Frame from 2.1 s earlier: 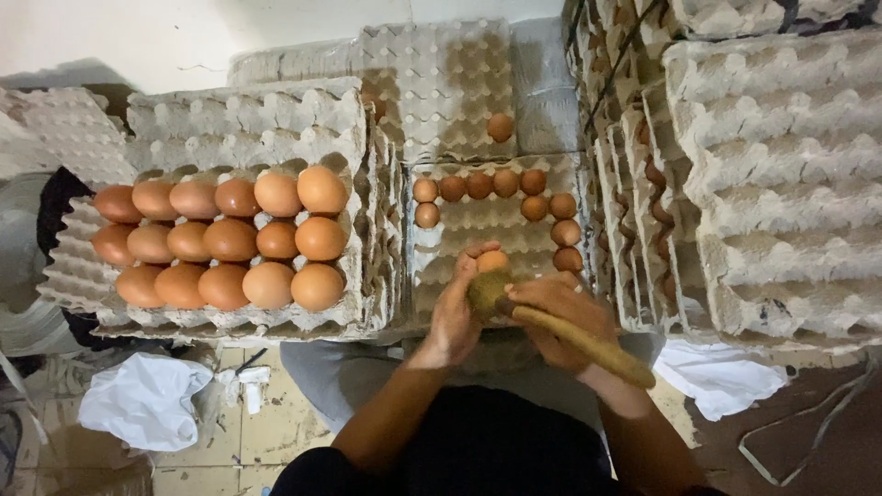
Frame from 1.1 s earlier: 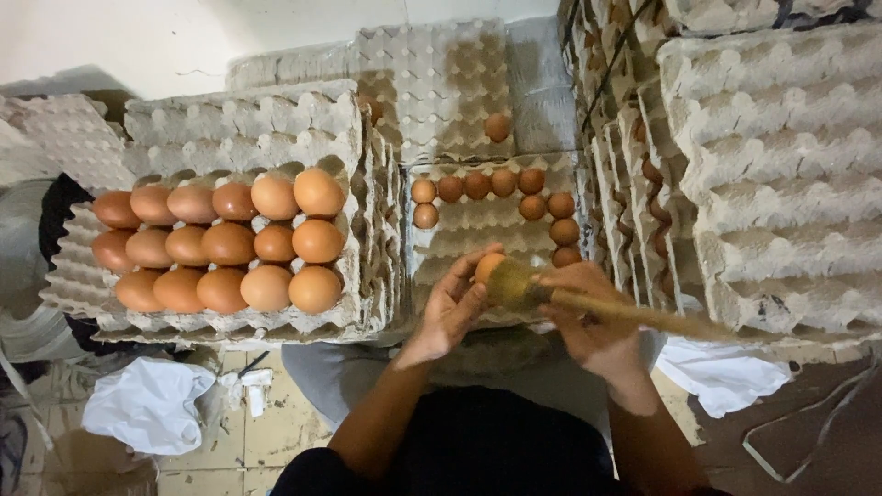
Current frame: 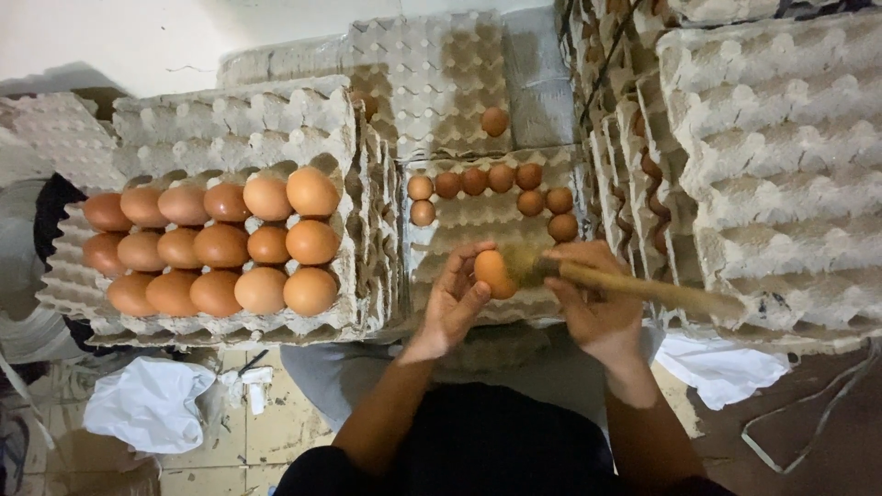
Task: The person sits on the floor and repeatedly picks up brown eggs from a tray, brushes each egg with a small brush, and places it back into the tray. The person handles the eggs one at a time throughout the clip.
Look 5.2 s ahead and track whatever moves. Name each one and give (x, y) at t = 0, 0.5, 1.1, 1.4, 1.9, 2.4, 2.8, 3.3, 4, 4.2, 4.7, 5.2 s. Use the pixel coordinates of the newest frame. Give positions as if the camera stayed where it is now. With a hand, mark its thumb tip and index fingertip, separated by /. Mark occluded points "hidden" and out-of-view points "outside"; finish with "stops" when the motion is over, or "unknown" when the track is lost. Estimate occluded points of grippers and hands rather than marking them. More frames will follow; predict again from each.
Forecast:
wooden-handled brush: (613, 282) (588, 313) (549, 283) (540, 289) (533, 293) (536, 295) (538, 301) (540, 313) (536, 312) (529, 312) stops
brown egg: (495, 273) (485, 261) (369, 479) (9, 383) (93, 295) stops
brown egg: (422, 212) (422, 212) (422, 212) (422, 212) (422, 212) (422, 212) (422, 212) (422, 212) (416, 212) (465, 215) (482, 255) (476, 260)
left hand: (485, 283)/(486, 246) (472, 263)/(483, 240) outside/(371, 433) (10, 410)/outside (103, 309)/(53, 295) (107, 316)/(52, 289) (50, 426)/(30, 401) (486, 243)/(478, 227) (430, 204)/(417, 194) (455, 204)/(443, 197) (508, 273)/(480, 237) (492, 274)/(475, 235)
right hand: (550, 273)/(554, 258) (529, 293)/(530, 276) (532, 282)/(528, 270) (531, 291)/(514, 282) (518, 292)/(505, 287) (525, 298)/(513, 284) (539, 306)/(516, 293) (524, 302)/(517, 289) (523, 303)/(516, 287) (518, 322)/(510, 290) (521, 322)/(509, 291) (526, 323)/(510, 291)

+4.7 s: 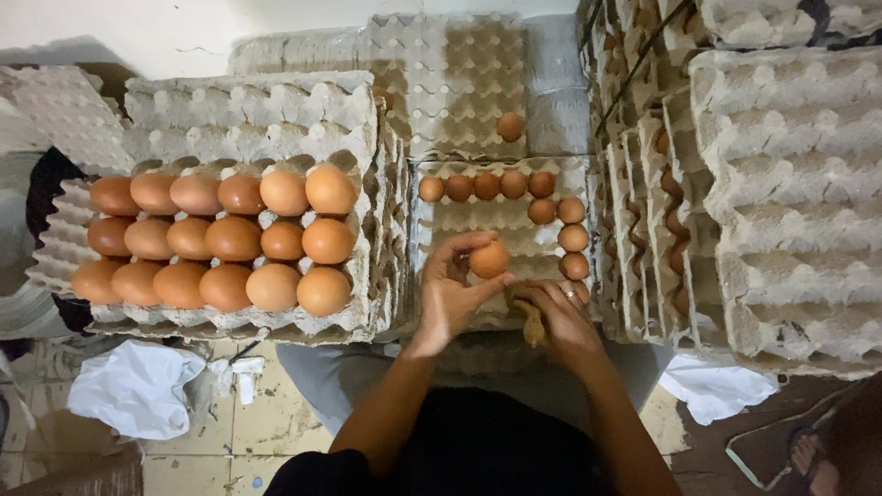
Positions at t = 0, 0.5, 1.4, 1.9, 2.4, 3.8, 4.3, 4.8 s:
wooden-handled brush: (529, 318) (528, 319) (616, 311) (591, 335) (577, 333) (585, 315) (596, 333) (588, 312)
brown egg: (488, 258) (482, 262) (504, 287) (496, 283) (486, 277) (489, 271) (501, 272) (492, 280)
left hand: (515, 278)/(488, 240) (500, 279)/(484, 238) (517, 304)/(511, 261) (484, 286)/(514, 256) (471, 273)/(495, 257) (474, 265)/(505, 258) (499, 297)/(500, 259) (496, 297)/(498, 257)
right hand: (522, 327)/(512, 295) (527, 328)/(513, 295) (558, 293)/(562, 276) (539, 304)/(546, 294) (534, 316)/(530, 289) (549, 298)/(544, 288) (534, 318)/(536, 301) (537, 302)/(539, 289)

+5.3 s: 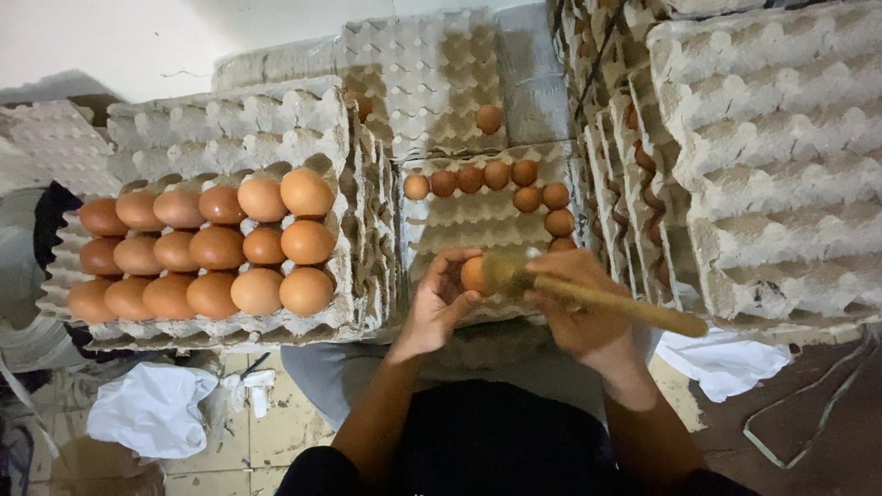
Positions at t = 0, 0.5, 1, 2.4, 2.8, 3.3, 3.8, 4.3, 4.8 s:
wooden-handled brush: (590, 296) (572, 322) (554, 311) (535, 292) (532, 300) (523, 305) (524, 305) (526, 305) (547, 309)
brown egg: (478, 274) (483, 262) (468, 270) (296, 151) (287, 161) stops
light brown egg: (306, 193) (306, 193) (306, 193) (306, 193) (306, 193) (290, 206) (293, 208) (290, 210) (308, 203)
left hand: (478, 291)/(474, 252) (473, 271)/(487, 246) (450, 271)/(468, 260) (293, 153)/(296, 127) (247, 166)/(234, 111) (279, 203)/(299, 192) (287, 203)/(305, 197) (274, 212)/(274, 197) (424, 408)/(433, 390)
right hand: (529, 289)/(531, 267) (522, 307)/(513, 291) (524, 289)/(517, 274) (523, 297)/(514, 288) (530, 306)/(511, 292) (519, 314)/(501, 297) (513, 320)/(506, 302) (517, 317)/(507, 301) (537, 314)/(519, 294)

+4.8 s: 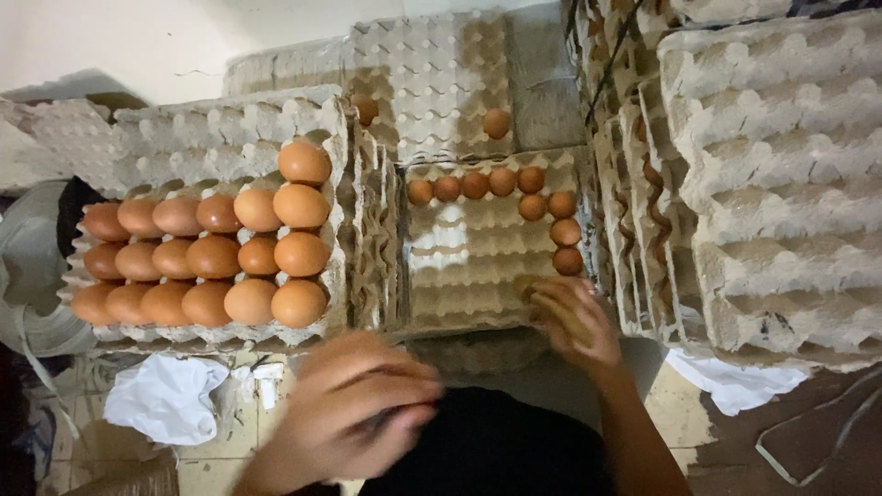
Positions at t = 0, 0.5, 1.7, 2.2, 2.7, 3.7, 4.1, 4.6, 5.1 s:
wooden-handled brush: (558, 311) (616, 339) (562, 294) (604, 313) (591, 291) (577, 301) (581, 297) (568, 329) (631, 289)
brown egg: (566, 260) (574, 251) (472, 238) (491, 250) (497, 266) (491, 275) (493, 273) (494, 259) (505, 274)
left hand: (428, 412)/(438, 394) (574, 270)/(584, 245) (495, 256)/(465, 220) (495, 265)/(486, 227) (499, 281)/(501, 244) (472, 263)/(498, 251) (480, 263)/(499, 248) (479, 258)/(503, 241) (506, 291)/(505, 251)
right hand: (548, 315)/(530, 295) (576, 312)/(583, 307) (550, 291)/(546, 286) (560, 289)/(564, 272) (547, 279)/(547, 268) (539, 283)/(534, 261) (542, 284)/(535, 263) (521, 310)/(515, 299) (563, 276)/(568, 262)

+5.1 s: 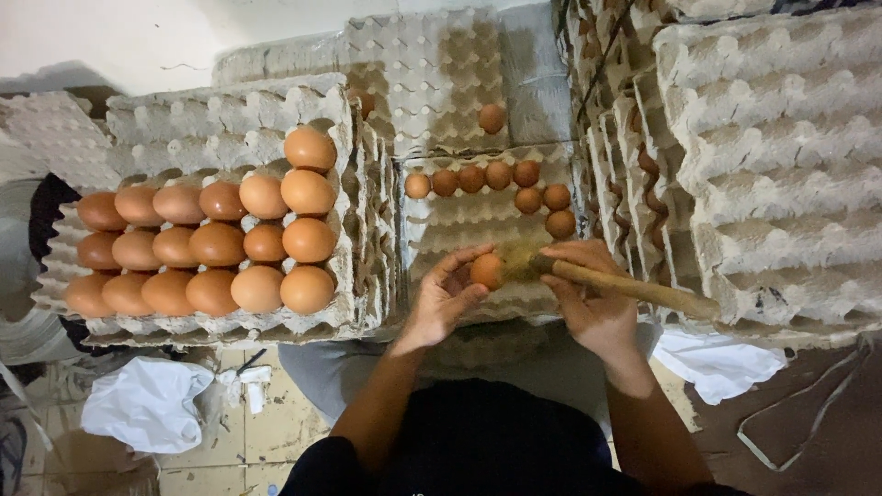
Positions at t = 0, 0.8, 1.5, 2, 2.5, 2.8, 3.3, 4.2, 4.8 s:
wooden-handled brush: (606, 282) (571, 286) (584, 301) (581, 297) (572, 282) (555, 287) (552, 291) (537, 300) (525, 297)
brown egg: (487, 271) (479, 275) (471, 263) (473, 265) (481, 321) (275, 390) (235, 141) (262, 147) (262, 147)
left hand: (488, 288)/(486, 249) (487, 293)/(483, 253) (473, 278)/(470, 248) (463, 269)/(470, 250) (467, 337)/(479, 292) (268, 443)/(276, 364) (226, 159)/(233, 115) (477, 403)/(484, 377) (445, 192)/(445, 163)
right hand: (542, 272)/(546, 257) (532, 278)/(529, 272) (527, 287)/(523, 274) (530, 283)/(526, 270) (528, 266)/(533, 250) (521, 279)/(522, 261) (519, 282)/(519, 267) (514, 293)/(506, 284) (515, 295)/(498, 288)

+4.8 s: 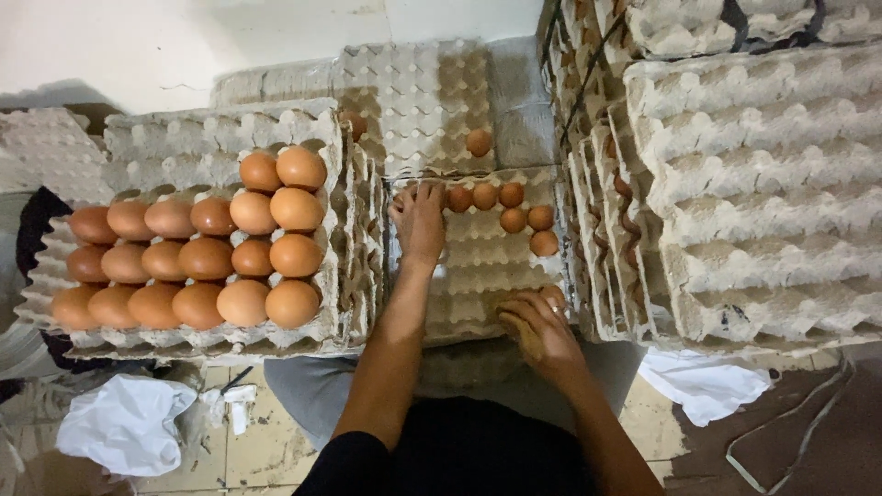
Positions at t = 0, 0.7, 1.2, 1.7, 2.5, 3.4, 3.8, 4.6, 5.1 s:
wooden-handled brush: (518, 322) (516, 321) (518, 318) (581, 315) (555, 324) (546, 334) (534, 341) (550, 328) (583, 315)
brown egg: (433, 198) (475, 251) (463, 258) (478, 279) (466, 290) (469, 291) (467, 292) (471, 291) (479, 296)
left hand: (440, 217)/(441, 189) (476, 254)/(469, 235) (476, 276)/(457, 241) (487, 300)/(481, 259) (452, 288)/(476, 265) (459, 277)/(478, 261) (459, 277)/(476, 262) (458, 280)/(480, 269) (469, 295)/(483, 278)
right hand: (508, 320)/(492, 313) (510, 321)/(499, 305) (516, 319)/(502, 302) (527, 302)/(534, 286) (500, 315)/(507, 295) (509, 311)/(507, 295) (497, 324)/(495, 305) (512, 313)/(512, 302) (522, 296)/(530, 278)

